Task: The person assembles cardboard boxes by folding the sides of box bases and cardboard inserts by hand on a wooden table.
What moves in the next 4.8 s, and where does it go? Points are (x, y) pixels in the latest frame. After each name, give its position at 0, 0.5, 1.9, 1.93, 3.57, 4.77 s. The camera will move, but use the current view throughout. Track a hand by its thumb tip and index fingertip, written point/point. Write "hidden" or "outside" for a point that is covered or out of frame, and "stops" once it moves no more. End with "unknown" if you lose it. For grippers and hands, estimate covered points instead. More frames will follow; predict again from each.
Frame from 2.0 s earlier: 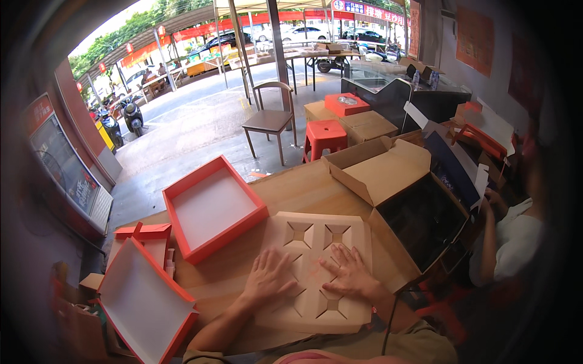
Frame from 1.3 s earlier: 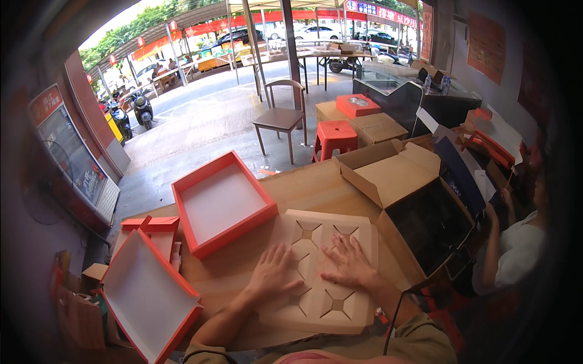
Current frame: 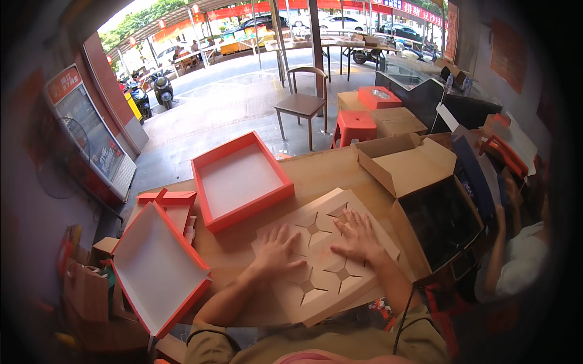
tan cardboard insert with star cutouts: (325, 255) (330, 256) (330, 256) (331, 255) (321, 260) (194, 204)
partly folded red box with loose flaps: (159, 268) (159, 268) (159, 268) (159, 268) (162, 266) (119, 205)
left hand: (303, 263)/(296, 232) (302, 264)/(292, 231) (321, 311)/(322, 280) (321, 310)/(323, 280) (199, 306)/(193, 298) (113, 230)/(108, 235)
right hand: (333, 250)/(336, 221) (324, 245)/(329, 215) (322, 242)/(325, 213) (322, 242)/(325, 212) (360, 269)/(371, 239) (285, 237)/(266, 230)

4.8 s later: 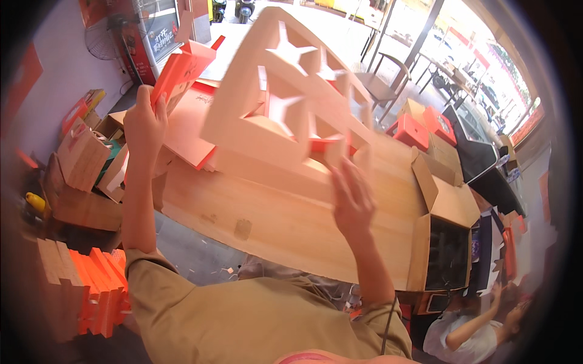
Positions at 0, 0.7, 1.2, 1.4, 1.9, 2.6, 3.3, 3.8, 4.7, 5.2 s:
tan cardboard insert with star cutouts: (293, 105) (226, 137) (216, 153) stops
folded red box base with white interior: (323, 146) (323, 146) (313, 109) (321, 116) (349, 137) (369, 149) (385, 162) (366, 149) (349, 146) (364, 152)
partly folded red box with loose flaps: (180, 73) (185, 99) (198, 115) (198, 114) stops
left hand: (161, 94)/(152, 97) (199, 122)/(195, 120) (216, 159)/(211, 141) (207, 160)/(205, 145) (206, 139)/(202, 133) (210, 139)/(203, 121) (306, 157)/(309, 147) (337, 178)/(331, 174) (329, 196)/(321, 189) (329, 160)/(327, 156)
right hand: (340, 185)/(331, 169) (222, 149)/(214, 135) (281, 153)/(286, 131) (294, 154)/(304, 152) (361, 169)/(361, 159) (377, 167)/(379, 158) (336, 199)/(340, 187) (336, 205)/(339, 190) (347, 199)/(346, 194) (359, 200)/(350, 198)

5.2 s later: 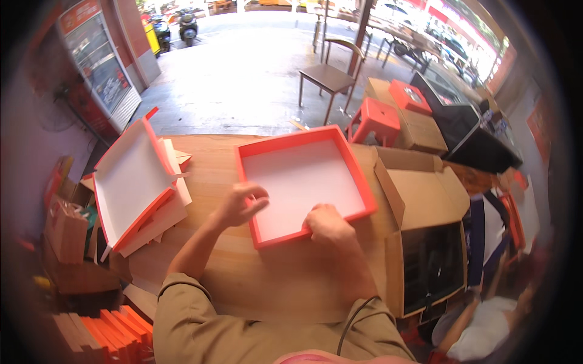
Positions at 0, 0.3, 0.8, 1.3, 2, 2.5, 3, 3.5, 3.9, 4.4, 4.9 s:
folded red box base with white interior: (303, 186) (307, 181) (285, 212) (284, 215) (288, 212) (296, 230) (284, 181) (289, 176) (302, 183) (310, 185) (314, 185)
left hand: (266, 204)/(265, 199) (250, 182)/(248, 170) (241, 189)/(241, 172) (228, 180)/(229, 162) (235, 194)/(230, 167) (251, 196)/(247, 172) (227, 184)/(223, 162) (234, 177)/(225, 161) (255, 191)/(253, 178) (261, 197)/(262, 184) (263, 198)/(264, 193)
right hand: (317, 231)/(307, 230) (346, 213)/(335, 203) (332, 212)/(340, 184) (328, 204)/(338, 195) (335, 215)/(341, 203) (339, 193)/(337, 182) (338, 201)/(353, 188) (347, 190)/(355, 195) (346, 182)/(353, 175) (274, 218)/(286, 223) (274, 241)/(283, 234)

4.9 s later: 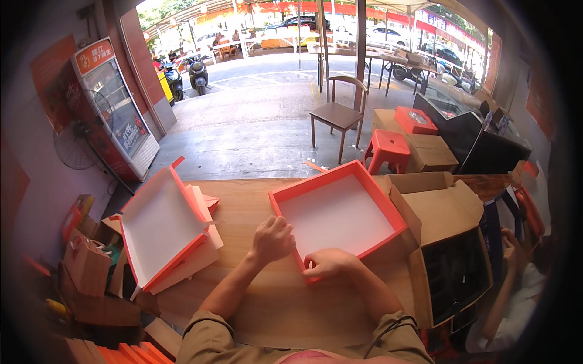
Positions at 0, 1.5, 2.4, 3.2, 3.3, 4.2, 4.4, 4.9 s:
folded red box base with white interior: (336, 218) (313, 202) (315, 202) (314, 205) (315, 205) (319, 212) stops
left hand: (290, 235)/(290, 230) (286, 248)/(283, 246) (288, 251)/(287, 251) (291, 257)/(289, 249) (292, 258)/(288, 247) (271, 250)/(270, 239) (268, 248)/(267, 240) (273, 244)/(275, 238)
right hand: (304, 274)/(311, 267) (309, 252)/(333, 260) (312, 250)/(337, 258) (307, 249)/(326, 256) (307, 248)/(327, 254) (323, 259)/(317, 245) (327, 256)/(319, 245) (332, 253)/(331, 244)

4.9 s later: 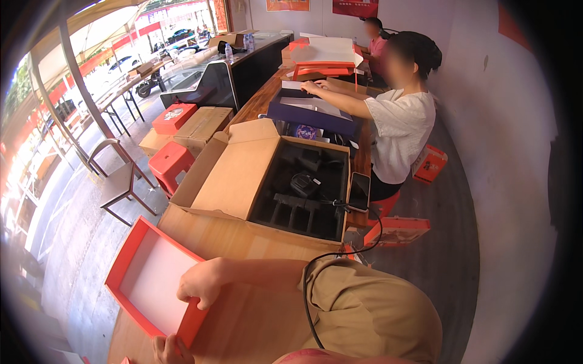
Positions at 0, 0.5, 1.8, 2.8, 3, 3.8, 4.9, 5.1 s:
left hand: (181, 339)/(176, 335) (222, 345)/(221, 335) (250, 328)/(250, 319) (250, 334)/(251, 325) (249, 334)/(250, 325) (246, 331)/(247, 323) (187, 336)/(178, 330) (188, 340)/(175, 333)
right hand: (205, 305)/(196, 300) (210, 315)/(194, 302) (214, 324)/(205, 313) (209, 329)/(217, 324) (209, 330)/(217, 324) (213, 332)/(216, 329) stops

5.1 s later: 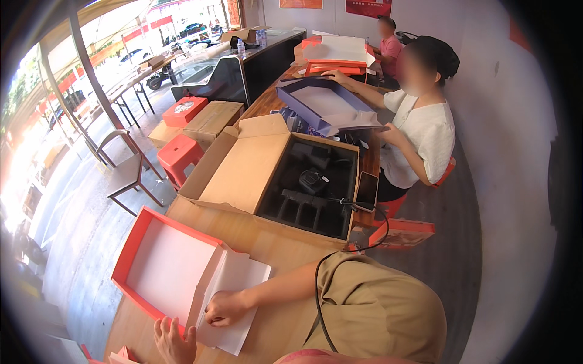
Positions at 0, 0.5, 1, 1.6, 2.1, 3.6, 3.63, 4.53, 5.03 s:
folded red box base with white interior: (171, 269) (171, 269) (173, 273) (169, 288) (169, 288) (162, 284) (163, 283) (178, 289) (169, 280)
left hand: (188, 331)/(176, 323) (188, 330)/(186, 332) (191, 328)/(190, 332) (204, 322)/(203, 330) (204, 321)/(204, 329) (189, 332)/(186, 323) (189, 331)/(186, 322) (190, 330)/(185, 326) (198, 339)/(186, 331)
right hand: (216, 324)/(217, 323) (223, 323)/(220, 320) (240, 326)/(238, 325) (216, 283)/(194, 268) (216, 282)/(200, 271) (213, 258)/(213, 262) (215, 252)/(214, 257) (225, 292)/(225, 293) (206, 257)/(205, 261)

